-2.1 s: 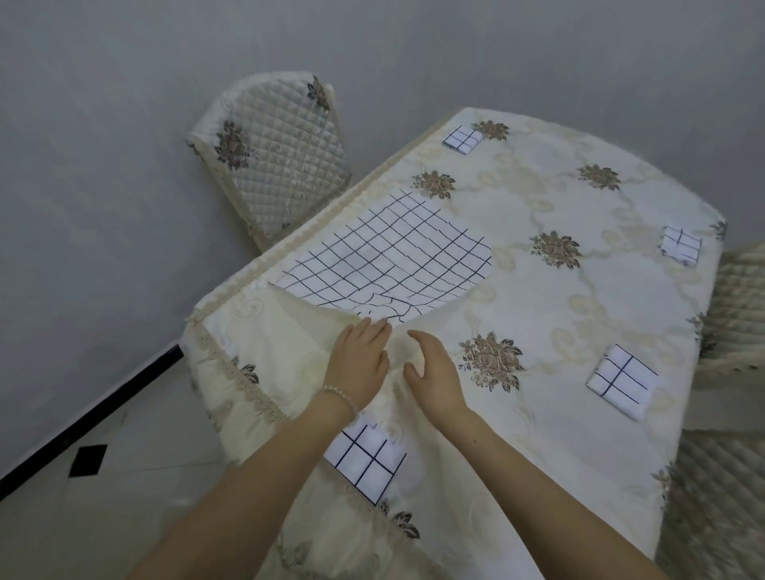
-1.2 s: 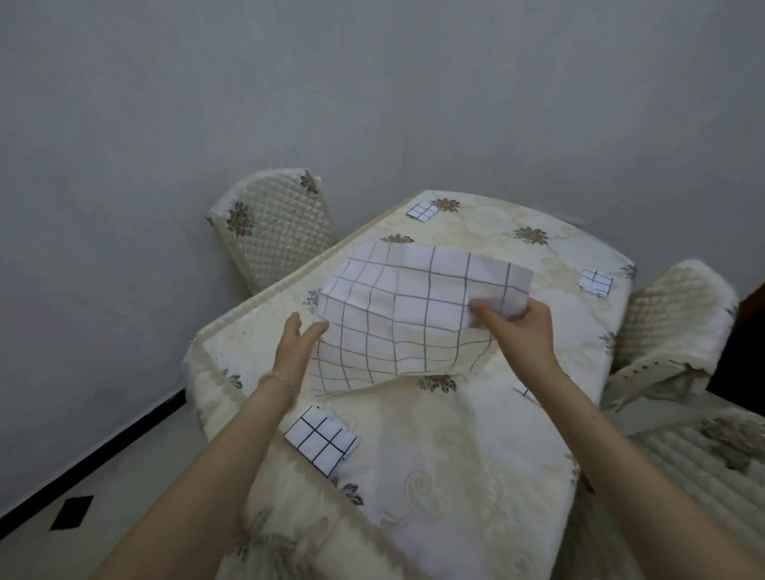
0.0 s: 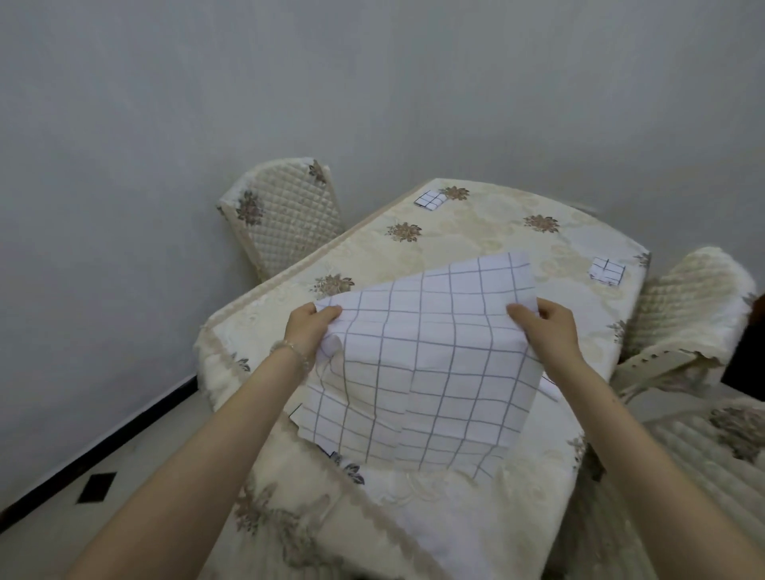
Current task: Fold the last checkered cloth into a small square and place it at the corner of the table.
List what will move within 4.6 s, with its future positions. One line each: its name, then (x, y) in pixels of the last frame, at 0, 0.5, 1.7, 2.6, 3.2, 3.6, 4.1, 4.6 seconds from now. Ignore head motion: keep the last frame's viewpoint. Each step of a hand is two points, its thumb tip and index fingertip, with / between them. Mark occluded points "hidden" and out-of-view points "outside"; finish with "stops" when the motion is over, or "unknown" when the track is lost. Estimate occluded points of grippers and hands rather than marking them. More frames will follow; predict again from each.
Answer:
white checkered cloth: (424, 365) (433, 441) (412, 393) (367, 343) stops
left hand: (344, 303)/(334, 316) (360, 361)/(356, 363) (347, 314)/(345, 317) (307, 298)/(298, 298) (329, 265)/(340, 268) (236, 359)/(271, 345) unknown
right hand: (511, 307)/(509, 311) (509, 368)/(508, 376) (485, 342)/(485, 339) (416, 293)/(424, 289) (426, 255)/(409, 262) (393, 316)/(363, 324) outside unknown

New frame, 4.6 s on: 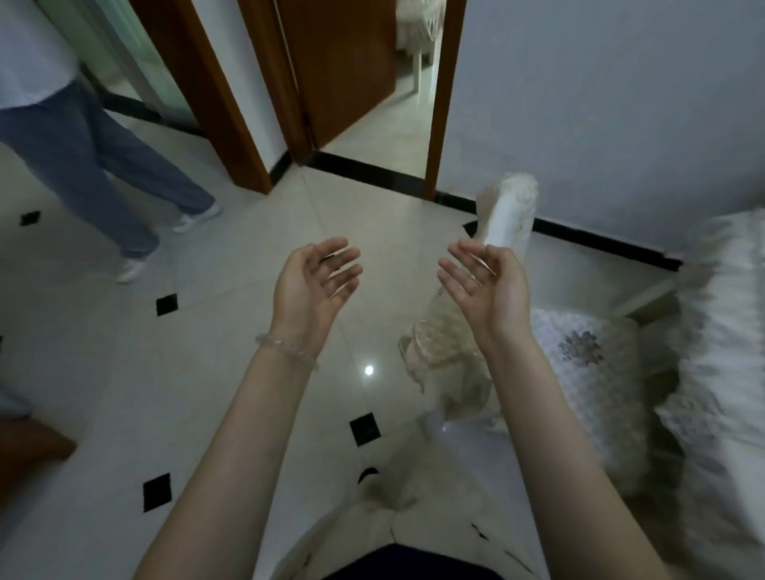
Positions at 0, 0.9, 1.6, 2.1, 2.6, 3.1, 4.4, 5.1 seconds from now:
left hand: (316, 250)/(348, 246) (400, 5)/(421, 10) outside outside outside outside outside outside
right hand: (480, 253)/(458, 246) (526, 44)/(510, 40) (658, 47)/(654, 39) outside outside outside outside outside

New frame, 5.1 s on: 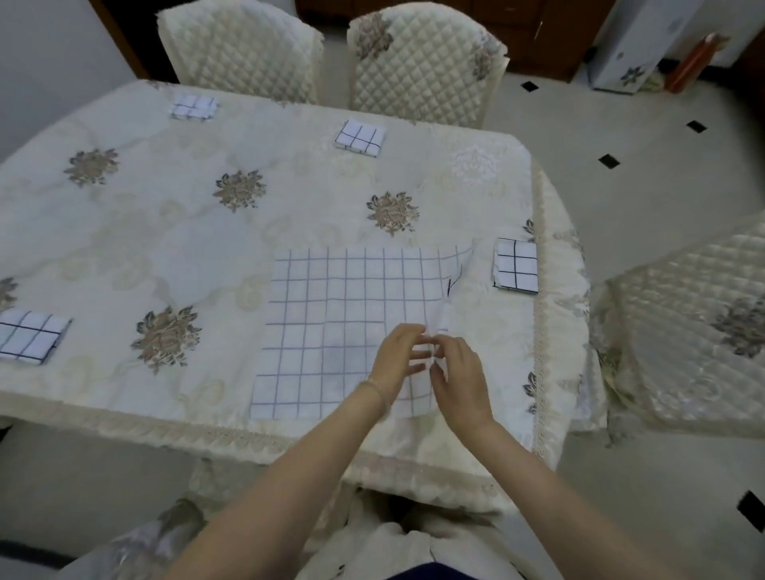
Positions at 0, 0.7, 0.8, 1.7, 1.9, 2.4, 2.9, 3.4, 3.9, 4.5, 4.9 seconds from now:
white checkered cloth: (361, 325) (329, 304) (331, 314) (351, 324) (358, 324) (358, 326) (352, 331) (351, 331) (346, 332) (347, 329) (349, 324)
left hand: (423, 331)/(429, 332) (282, 336)/(277, 337) (278, 344)/(275, 349) (298, 348)/(262, 344) (302, 346)/(262, 341) (293, 349)/(272, 345) (332, 345)/(331, 316) (329, 345)/(329, 317) (330, 346)/(328, 317) (331, 347)/(328, 318) (322, 342)/(323, 321)
right hand: (439, 363)/(430, 340) (305, 377)/(302, 346) (312, 377)/(309, 349) (337, 383)/(336, 361) (342, 385)/(341, 361) (342, 380)/(340, 354) (382, 354)/(390, 327) (367, 319)/(374, 293) (339, 326)/(343, 299) (344, 363)/(358, 333) (357, 386)/(359, 359)

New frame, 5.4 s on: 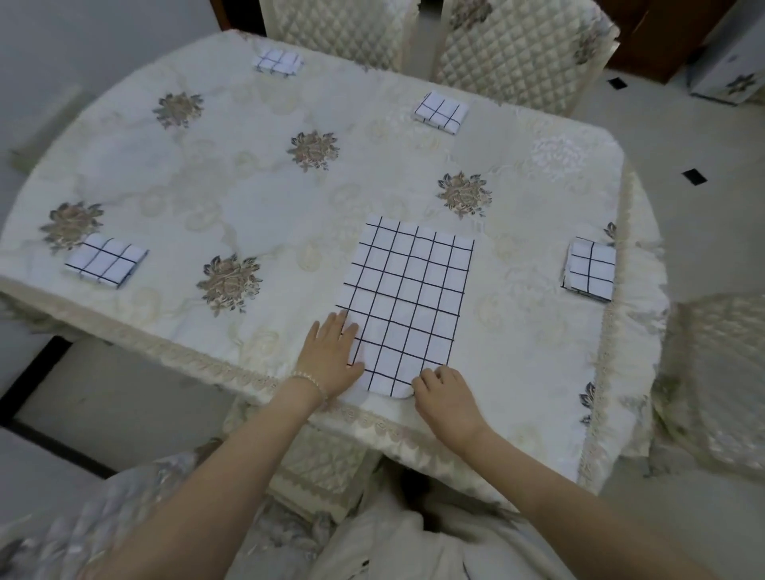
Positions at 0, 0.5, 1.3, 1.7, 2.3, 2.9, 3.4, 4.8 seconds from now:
white checkered cloth: (403, 301) (404, 298) (411, 305) (408, 300) (407, 301) (409, 299) (427, 321) (456, 337)
left hand: (364, 358)/(356, 318) (371, 343)/(382, 339) (361, 314)/(352, 303) (363, 310)/(349, 285) (373, 305)/(364, 278) (371, 358)/(382, 351) (412, 377)/(414, 337) (411, 342)/(402, 353)
right hand: (438, 414)/(428, 400) (433, 373)/(438, 336) (464, 302)/(467, 305) (460, 295)/(474, 280) (435, 298)/(447, 272) (411, 348)/(406, 333) (446, 360)/(431, 350) (498, 360)/(506, 360)

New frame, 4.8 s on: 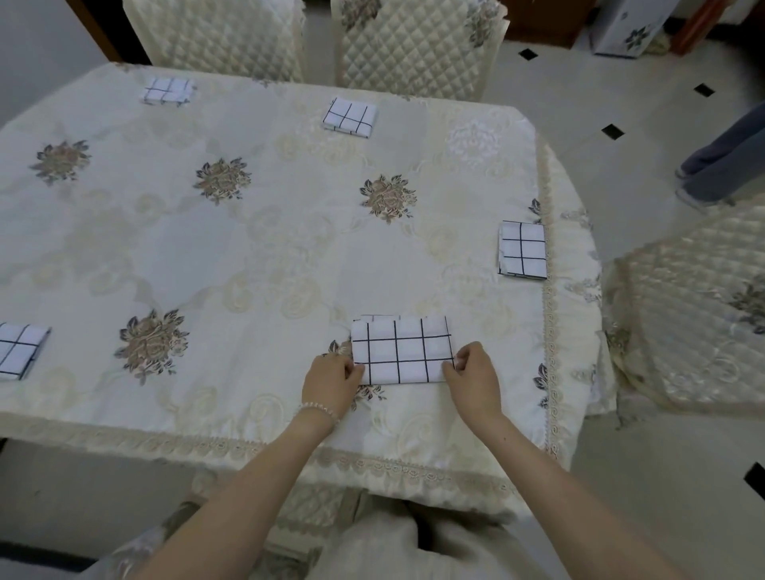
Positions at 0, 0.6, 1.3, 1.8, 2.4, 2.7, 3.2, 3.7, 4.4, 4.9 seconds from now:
white checkered cloth: (403, 349) (397, 348) (400, 360) (416, 362) (424, 369) (423, 359) (425, 356) (420, 355) (359, 377) (272, 389)
left hand: (358, 365)/(349, 380) (383, 359)/(369, 330) (366, 363)/(357, 353) (369, 374)/(376, 378) (378, 396)/(391, 389) (393, 372)/(383, 386) (399, 377)/(413, 355) (413, 373)/(403, 342) (329, 387)/(337, 348) (245, 402)/(242, 369)
right hand: (448, 364)/(456, 361) (415, 348)/(424, 318) (428, 381)/(419, 347) (444, 398)/(432, 384) (449, 398)/(448, 384) (454, 370)/(459, 374) (459, 366)/(463, 357) (423, 364)/(429, 334) (389, 375)/(392, 366) (297, 379)/(300, 361)

